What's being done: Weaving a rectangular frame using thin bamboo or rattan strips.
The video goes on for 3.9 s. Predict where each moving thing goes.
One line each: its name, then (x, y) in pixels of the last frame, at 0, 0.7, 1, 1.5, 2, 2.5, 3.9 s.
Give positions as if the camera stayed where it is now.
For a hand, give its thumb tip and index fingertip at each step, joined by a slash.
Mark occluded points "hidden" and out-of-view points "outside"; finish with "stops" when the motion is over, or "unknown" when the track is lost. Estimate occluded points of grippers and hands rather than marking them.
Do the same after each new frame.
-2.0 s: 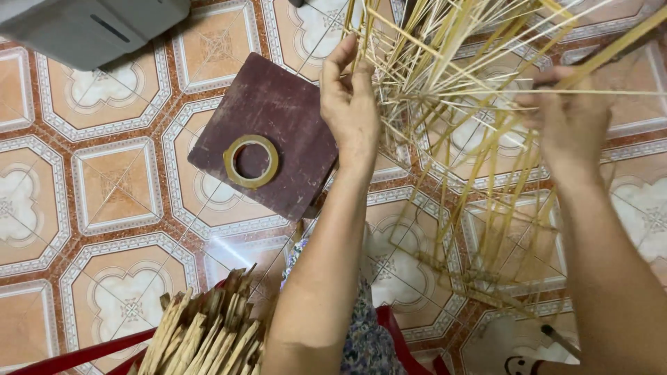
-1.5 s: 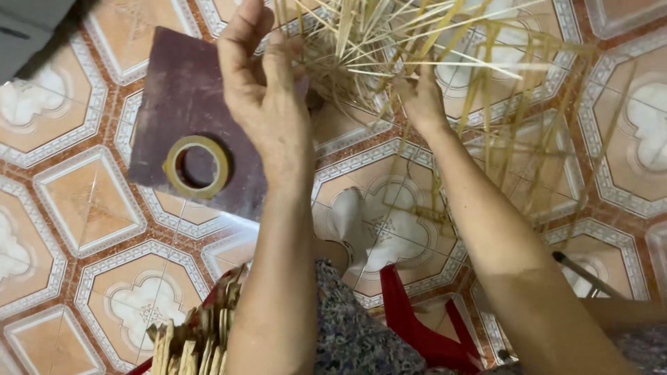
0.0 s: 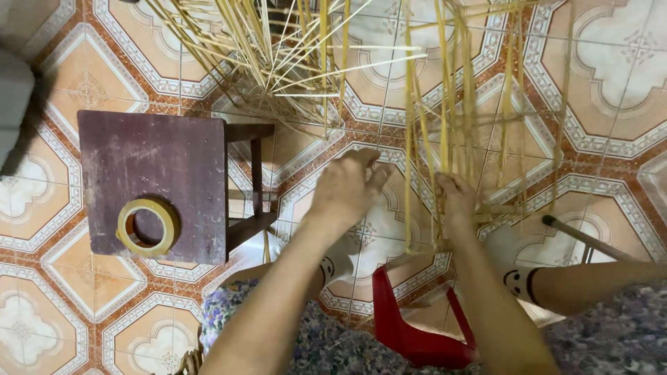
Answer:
yellow rectangular wire frame: (453, 120) (517, 229) (637, 263) (666, 231) (583, 193) (568, 189) (536, 275)
yellow rectangular wire frame: (479, 125) (477, 179) (484, 179) (472, 128) (466, 158) (462, 164) (456, 137)
left hand: (386, 165)/(377, 156) (465, 242)/(466, 226) (439, 203)/(440, 199) (426, 168)/(429, 159) (462, 241)/(460, 222) (420, 230)/(411, 204) outside/(485, 370)
right hand: (439, 176)/(435, 174) (514, 278)/(504, 263) (620, 321)/(617, 309) (606, 289)/(605, 288) (600, 214)/(595, 217) (629, 193)/(630, 192) (426, 289)/(426, 269)

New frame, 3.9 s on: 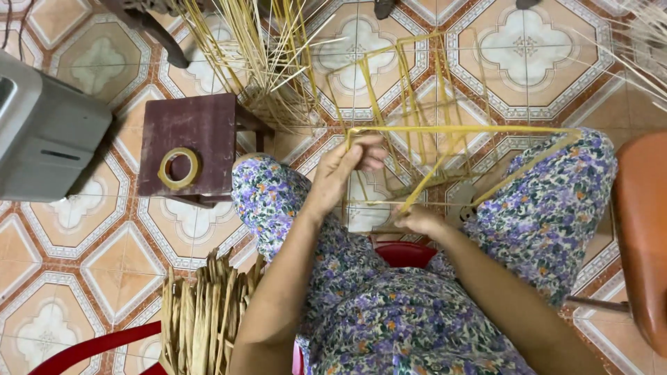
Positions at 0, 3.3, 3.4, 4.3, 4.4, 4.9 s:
yellow rectangular wire frame: (453, 161) (412, 217) stops
flat dried fibre strip: hidden (83, 287) (155, 275) (411, 213) (404, 236) (428, 255)
left hand: (359, 148)/(378, 140) (119, 238)/(110, 224) (203, 221)/(190, 208) (415, 189)/(406, 180) (410, 187)/(405, 179) (410, 193)/(405, 191)

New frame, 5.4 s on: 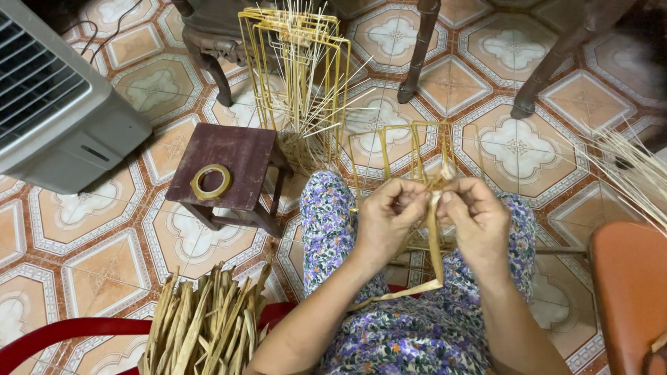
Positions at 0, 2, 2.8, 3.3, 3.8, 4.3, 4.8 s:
yellow rectangular wire frame: (443, 231) (443, 231) (443, 231) (443, 231) (426, 221) stops
flat dried fibre strip: (436, 255) hidden hidden (393, 273) (404, 271) (413, 270) (403, 249)

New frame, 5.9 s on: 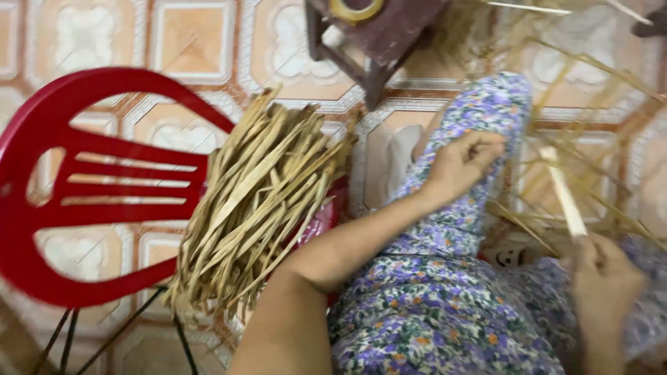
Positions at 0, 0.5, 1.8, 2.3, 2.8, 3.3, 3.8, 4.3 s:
yellow rectangular wire frame: (578, 208) (589, 234) (600, 234) (612, 244) (617, 249) (579, 245) (573, 236) (590, 248)
flat dried fibre strip: (573, 219) (542, 207) (585, 158) (529, 197) (550, 236) (521, 223) (539, 129) (535, 142)
left hand: (501, 149)/(505, 141) (505, 146)/(508, 146) (525, 177)/(532, 162) (520, 177)/(533, 173) (517, 178)/(532, 173) (506, 162)/(496, 174) (501, 155)/(495, 163) (509, 149)/(502, 160)
right hand: (583, 240)/(577, 238) (556, 224)/(552, 215) outside/(654, 116) (519, 202)/(510, 200) (553, 184)/(521, 188) (589, 179)/(573, 178) outside outside

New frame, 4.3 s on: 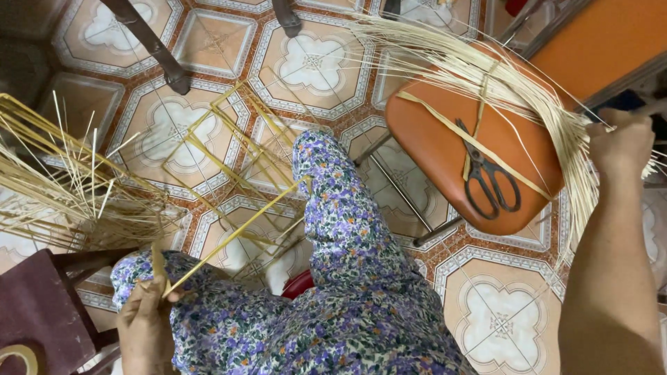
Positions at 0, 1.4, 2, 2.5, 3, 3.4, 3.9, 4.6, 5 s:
yellow rectangular wire frame: (250, 245) (246, 242) (219, 253) (236, 238) (241, 237) (232, 248) (244, 243) (236, 248) (250, 236)
flat dried fibre strip: (158, 255) (87, 267) (27, 285) (54, 269) (97, 263) (130, 284) (205, 275) (150, 213) (198, 280)
thin white rattan strand: (594, 115) hidden (154, 284) (199, 251) (201, 251) (169, 284) (189, 268) (174, 277) (187, 270)
left hand: (156, 279)/(166, 285) (166, 280)/(159, 276) (150, 296)/(134, 290) (150, 270)/(145, 272) (168, 290)/(150, 276) (163, 292)/(157, 287) (187, 276)/(176, 265) (166, 276)/(180, 274) (170, 267)/(185, 275)

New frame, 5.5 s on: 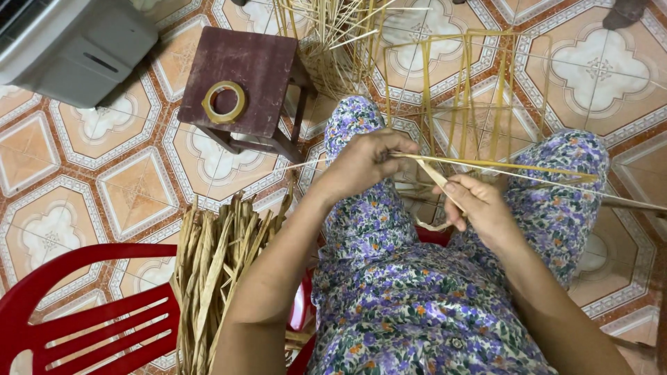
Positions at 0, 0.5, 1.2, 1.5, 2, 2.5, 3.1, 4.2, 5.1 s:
yellow rectangular wire frame: (490, 179) (495, 179) (487, 178) (497, 178) (492, 182) (487, 191) (486, 226) (491, 206) (489, 188)
flat dried fibre strip: (443, 185) (449, 188) (420, 172) (446, 207) (458, 193) (466, 150) (444, 226) (453, 230) (465, 211)
thin white rattan strand: (422, 157) (427, 160) (431, 162) (435, 162) (410, 154) (398, 174) (409, 195) (388, 212) (396, 171)
left hand: (406, 165)/(415, 151) (421, 165)/(422, 158) (418, 153)/(415, 120) (445, 167)/(445, 153) (421, 135)/(414, 138) (405, 150)/(390, 160) (419, 160)/(427, 183) (402, 199)/(401, 204) (409, 146)/(416, 151)
right hand: (447, 186)/(434, 193) (460, 153)/(433, 152) (420, 168)/(417, 156) (439, 183)/(432, 189) (463, 193)/(451, 197) (461, 138)/(450, 143) (463, 217)/(451, 223) (463, 223)/(456, 233) (476, 208)/(458, 216)

